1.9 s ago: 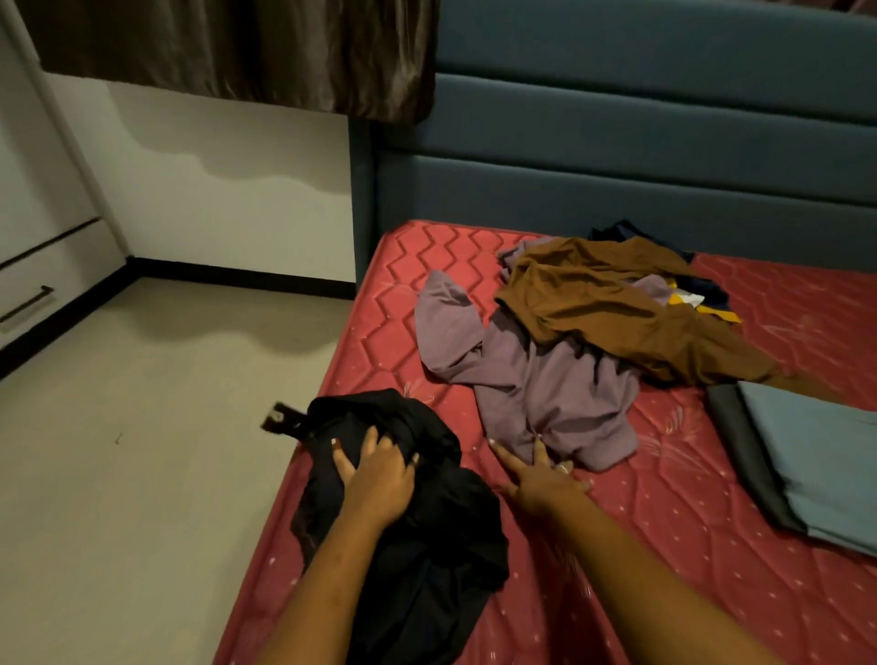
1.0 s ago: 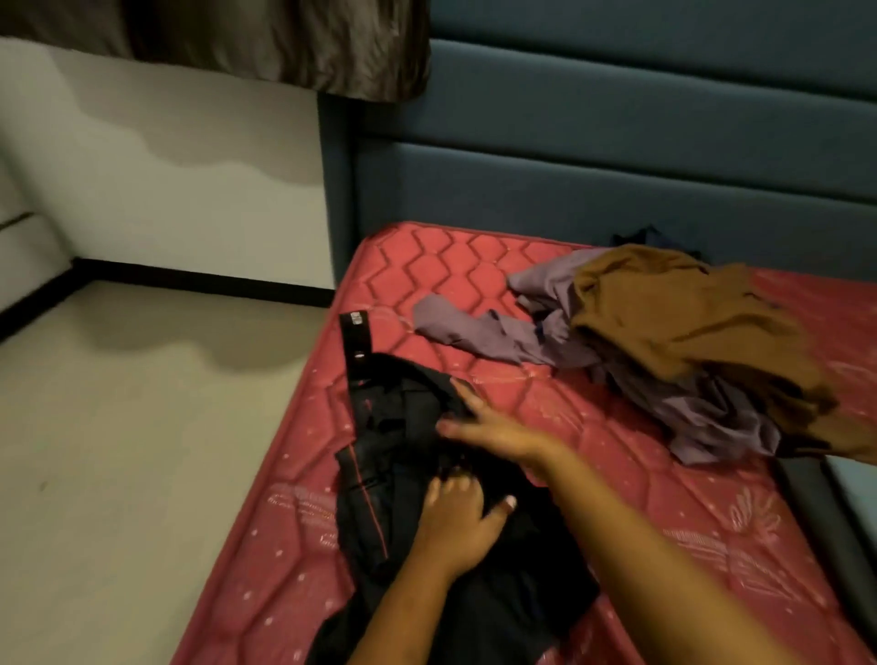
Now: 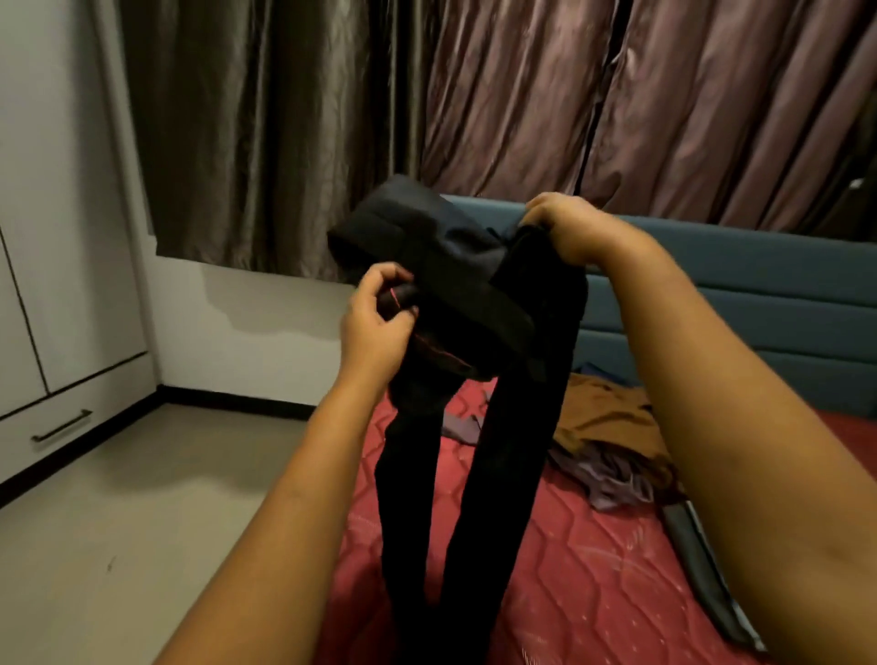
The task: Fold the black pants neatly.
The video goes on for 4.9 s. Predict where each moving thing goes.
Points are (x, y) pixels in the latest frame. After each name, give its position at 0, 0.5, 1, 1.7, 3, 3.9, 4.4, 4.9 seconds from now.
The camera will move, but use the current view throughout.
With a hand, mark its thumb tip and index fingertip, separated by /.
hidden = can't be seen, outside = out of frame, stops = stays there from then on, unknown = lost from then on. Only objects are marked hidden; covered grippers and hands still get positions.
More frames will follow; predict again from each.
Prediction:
black pants: (473, 357) (407, 577) (412, 566) (380, 650) outside outside outside outside
left hand: (410, 323)/(406, 296) outside/(307, 653) (343, 582)/(329, 542) (298, 529)/(321, 495) (402, 549)/(417, 536) outside/(305, 629) outside outside
right hand: (530, 252)/(514, 253) (455, 645)/(431, 601) (500, 558)/(500, 514) outside outside (350, 604)/(323, 573) (472, 653)/outside outside

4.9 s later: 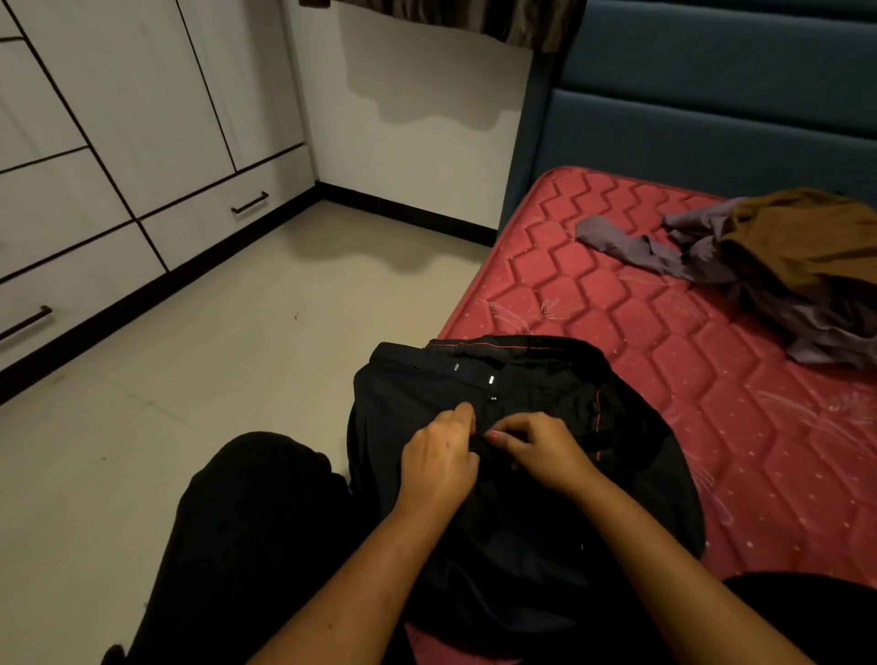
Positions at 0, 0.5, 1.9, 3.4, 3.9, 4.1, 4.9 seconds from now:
black pants: (521, 494) (519, 473) (501, 494) (511, 496) (505, 499) stops
left hand: (459, 442)/(468, 426) (483, 427)/(486, 414) (535, 486)/(519, 490) (526, 487)/(510, 482) (534, 499)/(501, 481) (524, 510)/(501, 491) (508, 498)/(499, 504)
right hand: (489, 433)/(484, 437) (500, 432)/(495, 423) (536, 441)/(525, 433) (517, 459)/(535, 453) (531, 476)/(538, 464) (537, 467)/(536, 453) (533, 456)/(543, 437)

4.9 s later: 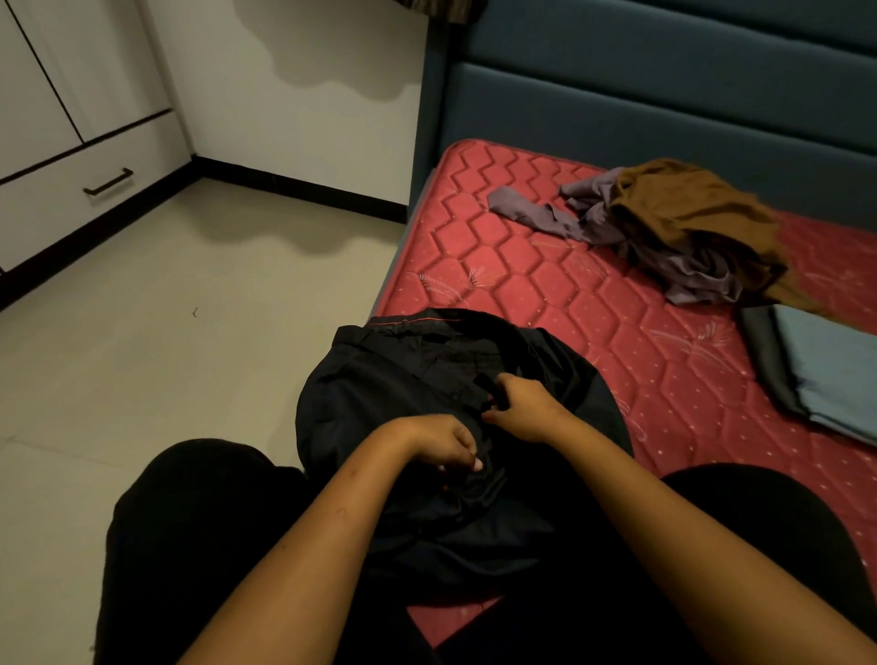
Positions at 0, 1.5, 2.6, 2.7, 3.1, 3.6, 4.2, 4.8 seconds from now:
black pants: (466, 459) (470, 445) stops
left hand: (472, 455)/(465, 462) (461, 387)/(464, 387) (457, 371)/(463, 375) (455, 367)/(459, 372) (444, 368)/(443, 367) (454, 366)/(451, 369) (463, 361)/(462, 372) (456, 371)/(462, 377)
right hand: (487, 413)/(493, 395) (467, 399)/(480, 397) (477, 381)/(476, 375) (480, 376)/(478, 369) (492, 375)/(485, 363) (480, 387)/(467, 361) (471, 376)/(477, 372) (474, 380)/(481, 372)

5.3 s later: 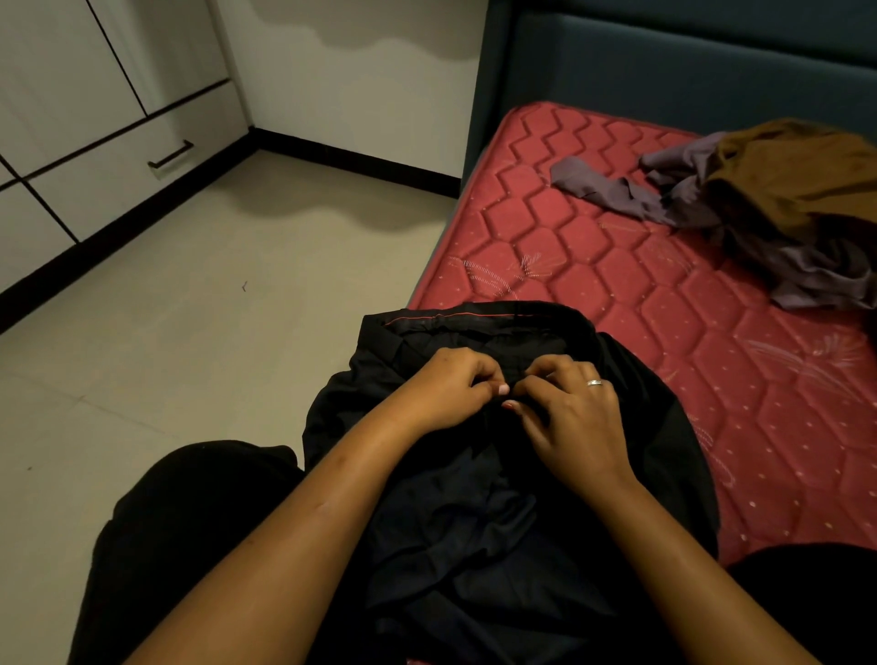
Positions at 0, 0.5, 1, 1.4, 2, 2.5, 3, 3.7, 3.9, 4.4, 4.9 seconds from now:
black pants: (504, 480) (504, 477) (504, 477) (504, 477) (504, 477) (505, 479) (505, 480) (496, 480) (506, 483) hidden (606, 286)
left hand: (502, 386)/(502, 394) (508, 379)/(504, 392) (504, 376)/(505, 383) (506, 375)/(512, 380) (493, 375)/(505, 356) (495, 389)/(498, 375) (502, 388)/(506, 376) (452, 381)/(449, 375) (388, 489)/(390, 457) unknown
right hand: (512, 400)/(519, 394) (516, 397)/(522, 391) (501, 416)/(515, 395) (515, 398)/(508, 390) (532, 398)/(519, 381) (507, 411)/(504, 399) (528, 394)/(535, 383) (562, 425)/(534, 396) (610, 401)/(583, 373) unknown

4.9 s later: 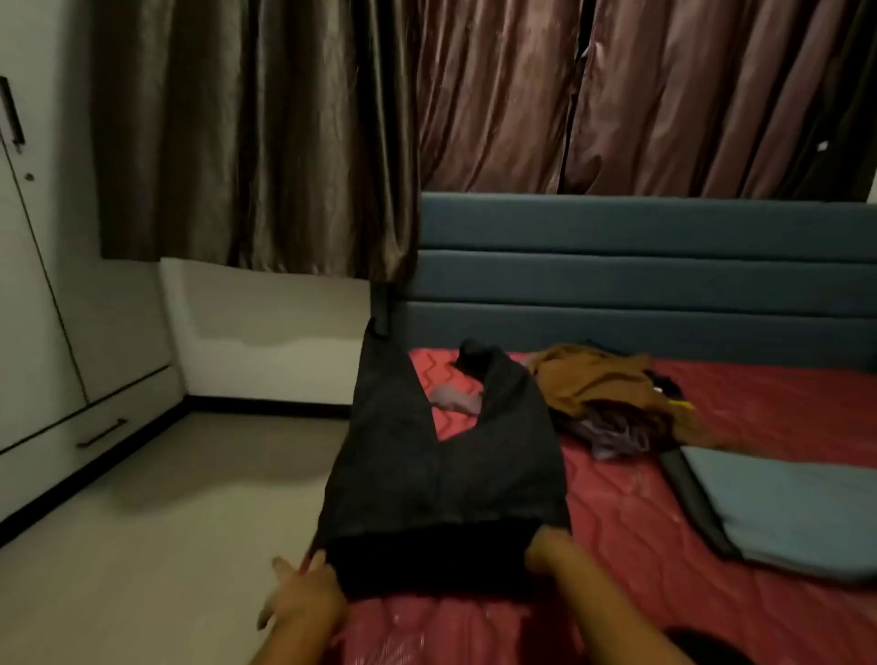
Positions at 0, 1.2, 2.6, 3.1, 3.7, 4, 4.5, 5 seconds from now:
black pants: (445, 473) (428, 500) (395, 494) (389, 498) (386, 492) (384, 473) (349, 347) (372, 230)
left hand: (342, 604)/(330, 553) (305, 587)/(306, 568) (341, 554)/(320, 521) (360, 552)/(375, 513) (405, 531)/(355, 494) (374, 513)/(339, 456) (369, 155)/(432, 92) outside
right hand: (532, 553)/(541, 536) (558, 591)/(542, 577) (421, 557)/(433, 514) (413, 539)/(414, 514) (391, 578)/(374, 559) (407, 538)/(374, 527) (400, 326)/(385, 263) (421, 251)/(378, 224)

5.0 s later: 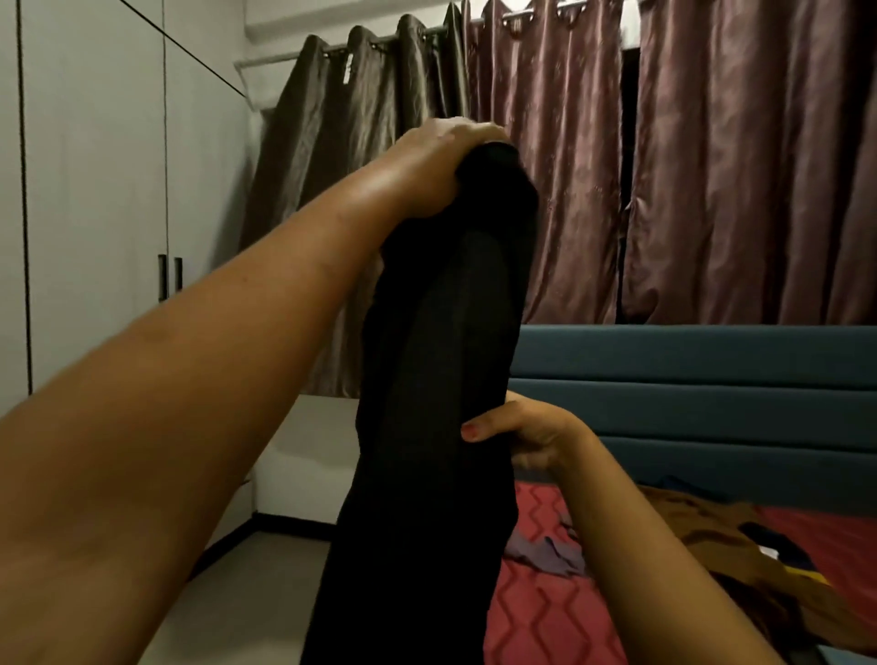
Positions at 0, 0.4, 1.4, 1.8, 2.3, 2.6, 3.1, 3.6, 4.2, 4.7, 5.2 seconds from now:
black pants: (432, 425) (444, 414) (476, 439) (631, 381) outside outside outside outside outside outside outside
left hand: (466, 175)/(504, 141) (482, 186)/(496, 165) (462, 244)/(470, 235) (427, 319)/(423, 295) outside outside outside outside outside outside outside
right hand: (471, 455)/(437, 414) (458, 437)/(440, 389) (522, 565)/(512, 547) (758, 370)/(759, 365) outside outside outside outside outside outside outside

